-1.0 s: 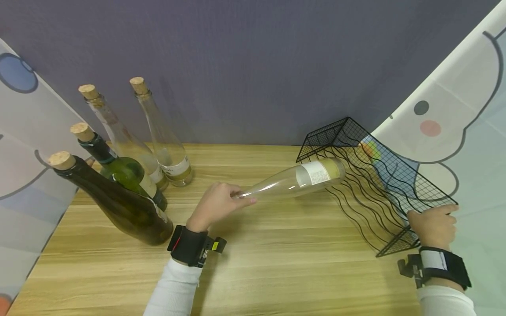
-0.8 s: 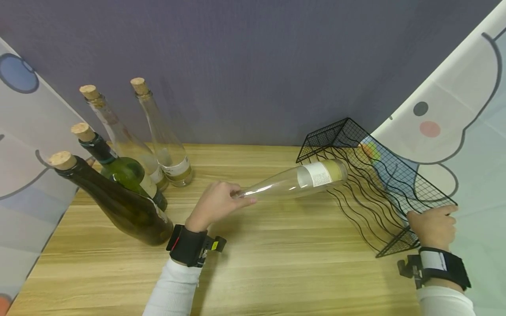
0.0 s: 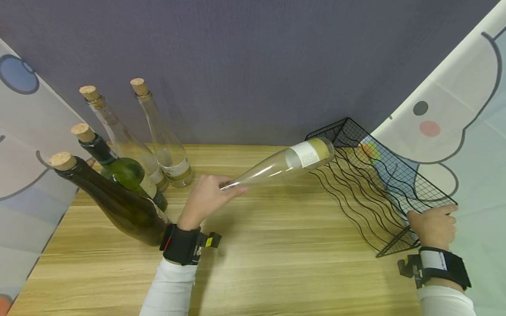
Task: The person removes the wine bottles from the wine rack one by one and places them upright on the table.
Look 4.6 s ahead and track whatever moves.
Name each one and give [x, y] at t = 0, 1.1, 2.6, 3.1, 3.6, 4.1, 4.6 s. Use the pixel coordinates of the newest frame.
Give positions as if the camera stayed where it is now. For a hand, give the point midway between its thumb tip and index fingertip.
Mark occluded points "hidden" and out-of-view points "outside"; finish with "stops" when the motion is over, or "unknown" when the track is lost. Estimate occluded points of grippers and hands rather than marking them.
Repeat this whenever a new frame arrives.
clear glass wine bottle with white label and cork: [278, 163] [244, 159] [235, 165] [238, 167] [235, 163] [229, 160] [231, 164]
left hand: [240, 192] [217, 191] [217, 191] [213, 187] [211, 177] [197, 167] [187, 168]

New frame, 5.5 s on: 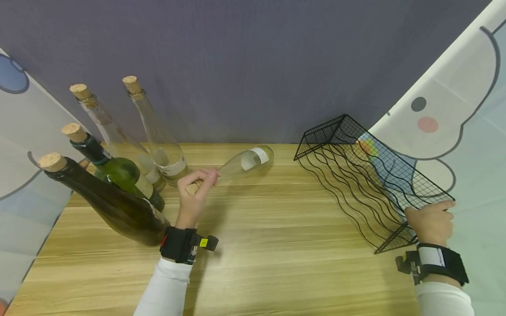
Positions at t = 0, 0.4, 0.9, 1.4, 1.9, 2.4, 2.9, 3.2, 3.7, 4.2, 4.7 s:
clear glass wine bottle with white label and cork: [236, 167] [238, 167] [238, 168] [239, 167] [237, 169] [244, 170] [235, 165] [233, 163] [231, 169] [230, 176] [228, 179]
left hand: [210, 182] [228, 190] [244, 198] [252, 191] [255, 182] [257, 173] [243, 160] [240, 156] [236, 153] [236, 149] [238, 145]

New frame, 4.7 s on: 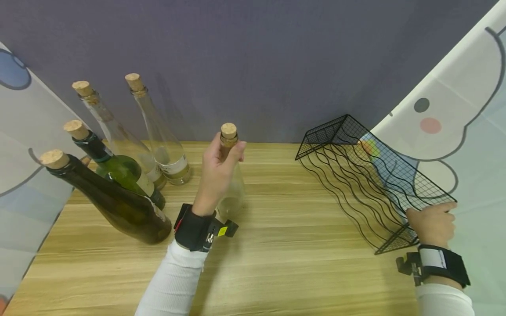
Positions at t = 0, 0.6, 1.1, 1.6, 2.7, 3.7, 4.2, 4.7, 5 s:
clear glass wine bottle with white label and cork: [230, 178] [234, 175] [232, 173] [223, 167] [214, 165] [200, 163] [185, 163] [171, 165] [167, 166]
left hand: [240, 144] [241, 148] [237, 146] [225, 139] [212, 134] [198, 132] [177, 132] [160, 131] [152, 135]

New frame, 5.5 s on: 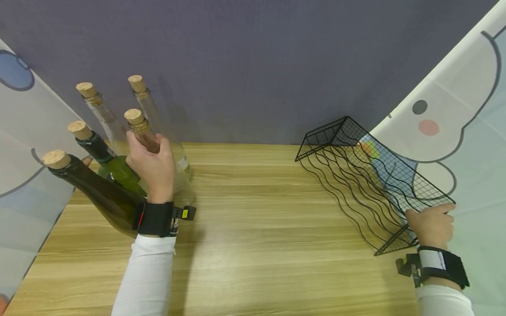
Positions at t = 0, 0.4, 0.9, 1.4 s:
left hand: [146, 136] [145, 134] [147, 134] [136, 120]

